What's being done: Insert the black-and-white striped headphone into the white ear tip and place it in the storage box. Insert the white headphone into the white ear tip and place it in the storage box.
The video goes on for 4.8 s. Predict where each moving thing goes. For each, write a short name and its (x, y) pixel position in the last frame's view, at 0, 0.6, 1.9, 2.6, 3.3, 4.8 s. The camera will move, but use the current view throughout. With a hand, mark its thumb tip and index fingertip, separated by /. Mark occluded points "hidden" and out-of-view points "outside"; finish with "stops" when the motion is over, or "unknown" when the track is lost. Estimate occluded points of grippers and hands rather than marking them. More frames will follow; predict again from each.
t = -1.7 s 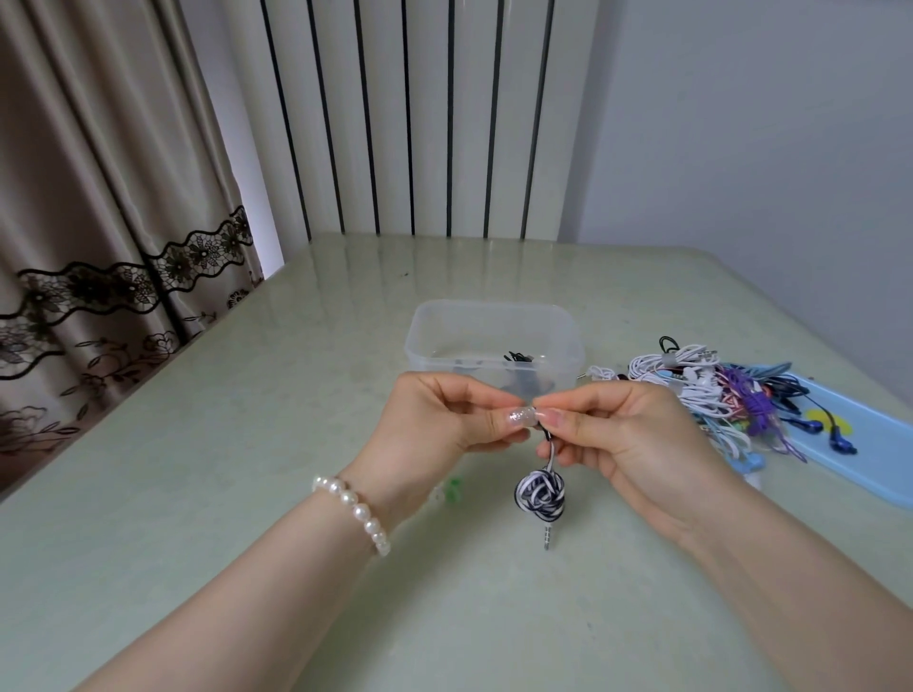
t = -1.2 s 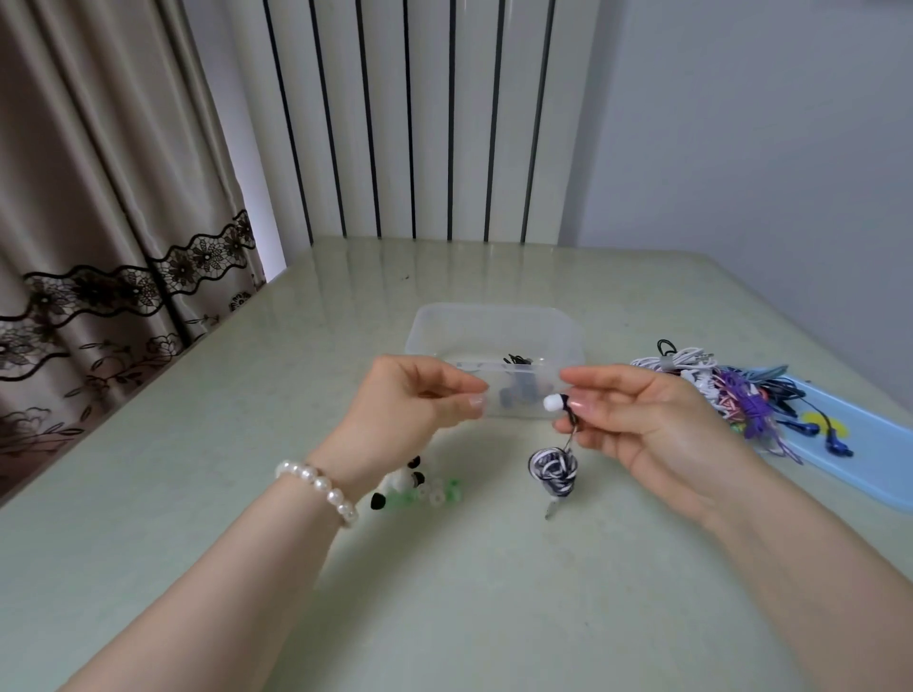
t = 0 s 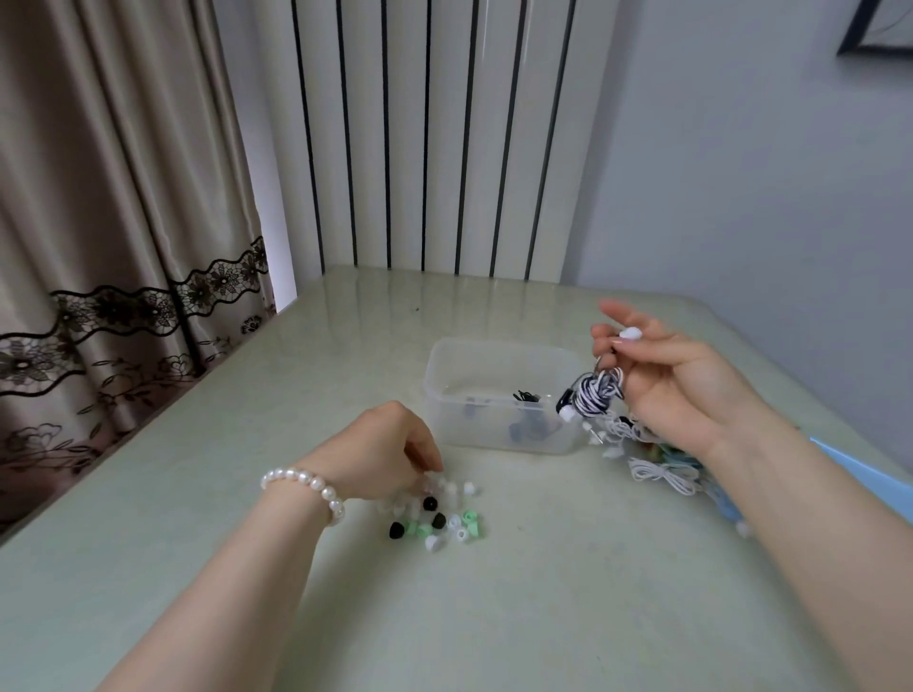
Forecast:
black-and-white striped earphones: (593, 391) (519, 376) stops
tightly bundled white earphones: (613, 434) (613, 434) (644, 339) (557, 435) (563, 487) (591, 507)
white ear tip: hidden hidden (491, 456) (540, 474) (526, 456) (527, 445)
left hand: (422, 479)/(442, 469) (424, 457)/(461, 444) (491, 450)/(492, 434) (534, 478)/(554, 450) (524, 458)/(536, 442) (526, 445)/(537, 444)
right hand: (620, 353)/(602, 307) (514, 345)/(501, 327) (637, 348)/(654, 315) (549, 455)/(559, 401) (552, 433)/(552, 422) (542, 452)/(539, 445)

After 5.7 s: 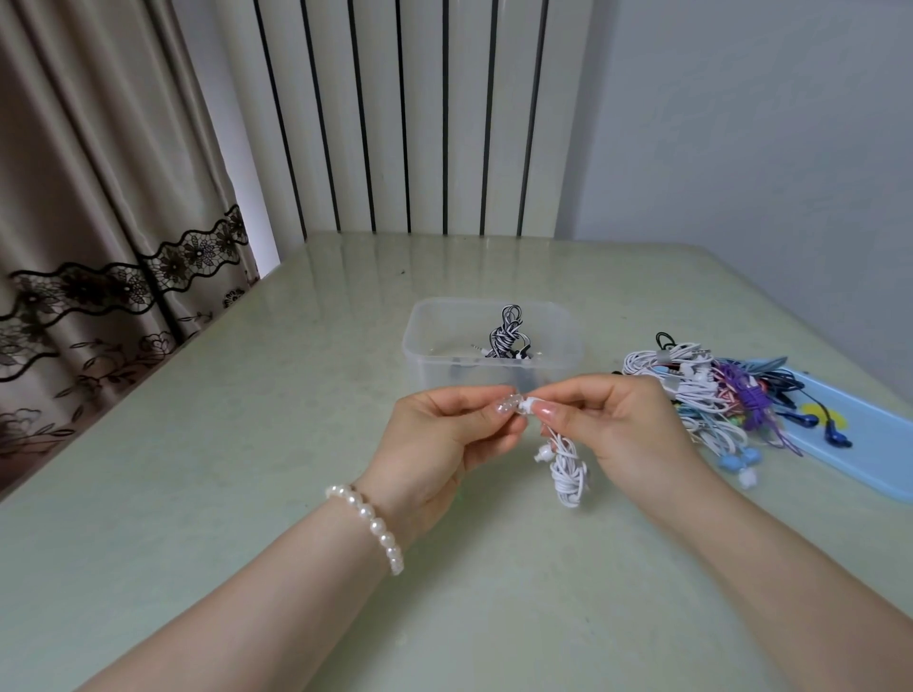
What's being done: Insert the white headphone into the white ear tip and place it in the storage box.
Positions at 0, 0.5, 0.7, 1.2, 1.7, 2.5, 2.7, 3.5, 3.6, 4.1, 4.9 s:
tightly bundled white earphones: (566, 467) (573, 477) (574, 479) (564, 462) (562, 474) (550, 469) (552, 479) (556, 474) (551, 474) (552, 472) (563, 463)
white ear tip: (516, 404) (524, 414) (525, 416) (536, 395) (529, 400) (530, 407) hidden hidden hidden (559, 403) (567, 399)
left hand: (513, 412)/(521, 401) (523, 419)/(528, 408) (525, 419)/(535, 411) (521, 408)/(532, 394) (518, 406)/(535, 396) (520, 443)/(516, 417) (519, 435)/(537, 420) (470, 445)/(474, 434) (465, 444)/(475, 438) (520, 428)/(537, 418) (513, 421)/(523, 413)
right hand: (527, 409)/(521, 402) (526, 413)/(525, 414) (526, 413)/(525, 413) (541, 396)/(529, 398) (541, 405)/(520, 404) (544, 409)/(520, 392) (529, 445)/(517, 414) (543, 428)/(522, 397) (544, 432)/(521, 393) (545, 423)/(528, 380) (533, 413)/(542, 385)

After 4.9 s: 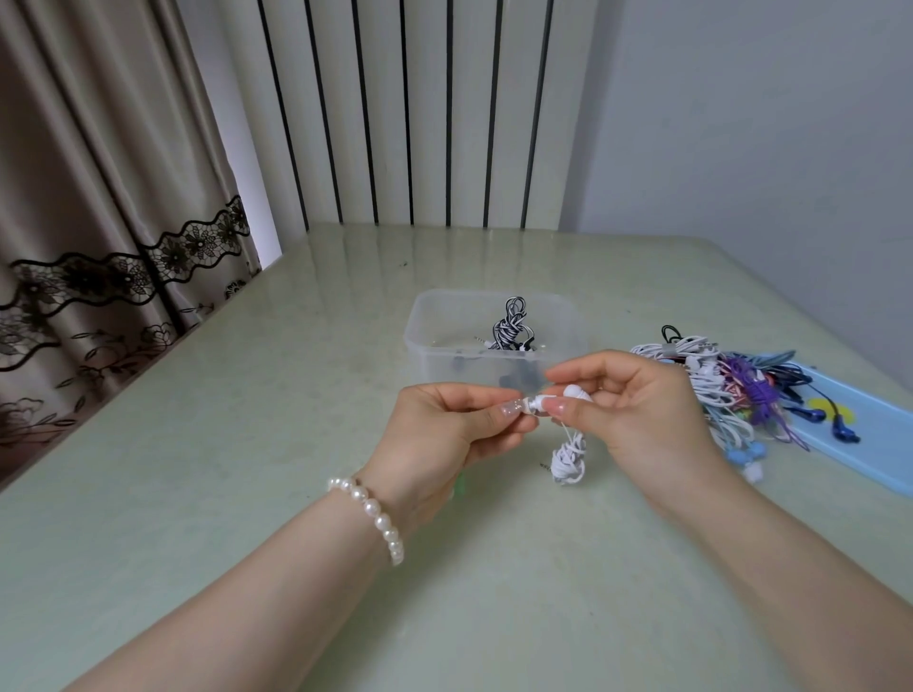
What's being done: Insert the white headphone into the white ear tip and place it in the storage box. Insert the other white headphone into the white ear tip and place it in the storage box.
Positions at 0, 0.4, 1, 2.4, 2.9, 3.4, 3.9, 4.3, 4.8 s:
tightly bundled white earphones: (568, 455) (571, 454) (569, 452) (568, 337) (488, 333) (470, 336) stops
loosely coiled white earphones: (666, 363) (666, 363) (666, 363) (666, 363) (666, 363) (666, 363) (661, 359) (742, 314) (762, 233)
white ear tip: (524, 405) (529, 414) (536, 405) (548, 276) (470, 309) hidden hidden hidden hidden
left hand: (517, 413)/(527, 405) (519, 419)/(526, 411) (515, 410)/(528, 401) (452, 343)/(459, 348) (467, 391)/(471, 394) (481, 413)/(480, 418) (496, 415)/(494, 421) (503, 411)/(499, 418) (502, 410)/(502, 416)
right hand: (538, 405)/(546, 377) (534, 409)/(542, 384) (540, 400)/(544, 380) (566, 287)/(563, 255) (475, 313)/(485, 291) (620, 305)/(622, 301) (639, 373)/(638, 357) (726, 268)/(734, 268) (795, 190)/(821, 203)

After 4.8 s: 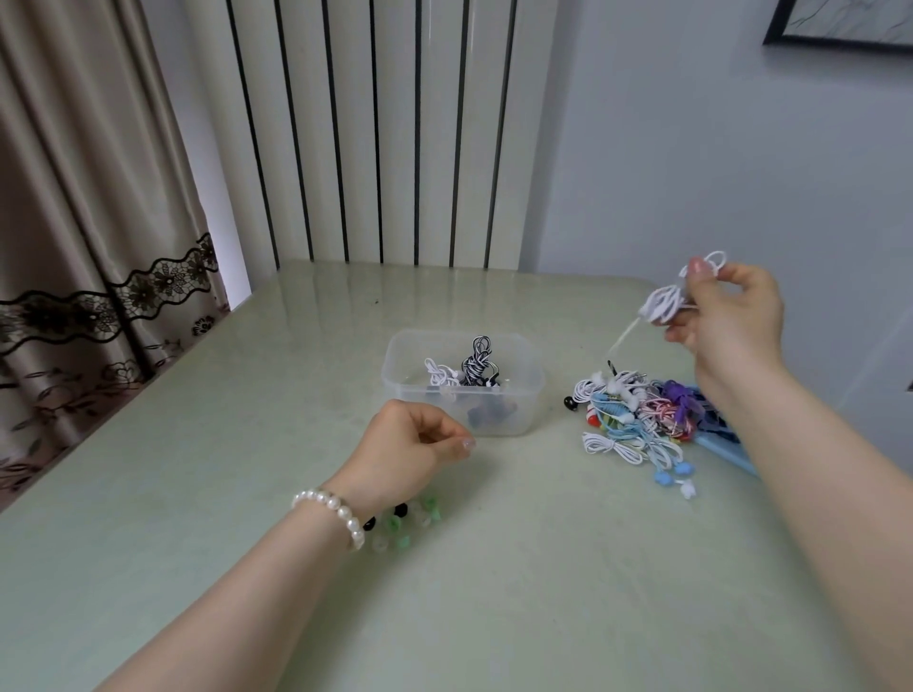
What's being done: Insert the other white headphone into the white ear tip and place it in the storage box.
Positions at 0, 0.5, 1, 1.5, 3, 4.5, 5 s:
loosely coiled white earphones: (668, 300) (512, 362) (554, 439) (546, 483) (550, 483) (539, 490) (540, 491)
left hand: (472, 441)/(472, 447) (460, 382)/(494, 379) (451, 407)/(460, 411) (471, 420)/(504, 437) (422, 461)/(428, 455) (485, 444)/(497, 423) (483, 437)/(492, 429)
right hand: (701, 256)/(719, 268) (518, 351)/(519, 330) (561, 417)/(545, 412) (486, 454)/(487, 434) (511, 435)/(499, 427) (512, 417)/(492, 423) (500, 420)/(493, 427)

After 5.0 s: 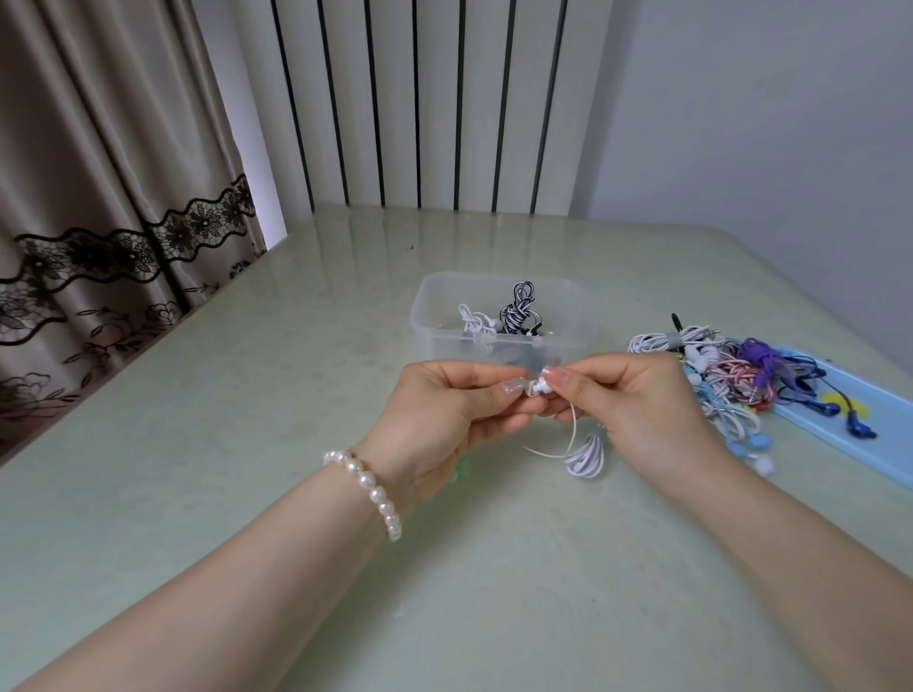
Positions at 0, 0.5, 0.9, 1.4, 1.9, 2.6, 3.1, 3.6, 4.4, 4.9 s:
loosely coiled white earphones: (585, 455) (585, 455) (586, 455) (587, 457) (586, 455) (530, 457) (583, 458) (591, 458) stops
white ear tip: (531, 387) (537, 391) (543, 378) (540, 390) (557, 418) (532, 421) (512, 423) hidden hidden (522, 424)
white ear tip: hidden hidden hidden hidden hidden hidden hidden (529, 398) (533, 385) (490, 350)
left hand: (521, 391)/(532, 383) (530, 399)/(550, 394) (518, 386)/(531, 370) (541, 401)/(527, 391) (442, 395)/(447, 386) (424, 412)/(441, 400) (469, 389)/(475, 386) (532, 410)/(545, 395) (529, 397)/(539, 394) (487, 366)/(495, 353)
right hand: (542, 372)/(533, 379) (539, 373)/(533, 384) (551, 358)/(538, 372) (551, 367)/(539, 401) (551, 399)/(547, 419) (474, 405)/(494, 402) (538, 376)/(512, 362) (544, 373)/(535, 373) (534, 383)/(534, 368) (583, 353)/(586, 343)

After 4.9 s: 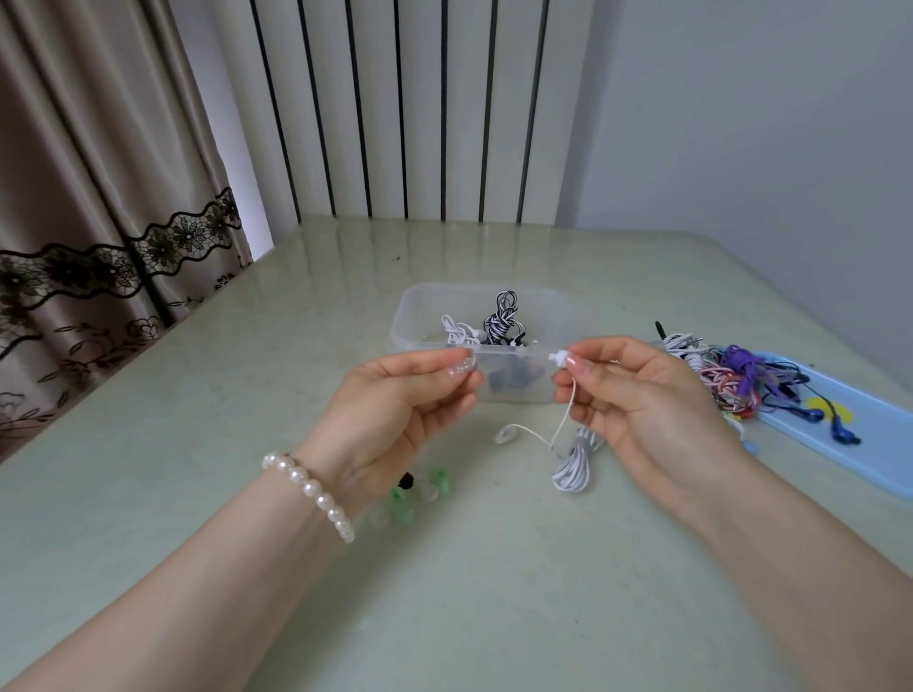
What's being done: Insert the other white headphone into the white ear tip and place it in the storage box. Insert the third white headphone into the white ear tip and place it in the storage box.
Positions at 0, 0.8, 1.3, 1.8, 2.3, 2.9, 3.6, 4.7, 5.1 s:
loosely coiled white earphones: (575, 465) (571, 471) (571, 473) (572, 474) (572, 468) (569, 473) (548, 354) (484, 339) (484, 339)
white ear tip: (502, 438) hidden hidden hidden hidden hidden (493, 387) hidden hidden
white ear tip: (469, 362) (510, 401) (513, 409) (520, 410) (525, 392) (514, 392) (542, 209) hidden hidden
left hand: (466, 379)/(474, 365) (500, 412)/(506, 399) (504, 417)/(511, 408) (509, 421)/(517, 412) (495, 399)/(511, 386) (510, 396)/(521, 394) (411, 318)/(421, 322) (458, 398)/(458, 400) (468, 414)/(470, 422)
right hand: (562, 365)/(565, 355) (517, 400)/(519, 386) (521, 409)/(522, 402) (521, 409)/(524, 404) (525, 394)/(530, 383) (528, 407)/(506, 397) (547, 228)/(549, 222) (600, 294)/(597, 284) (644, 410)/(641, 408)

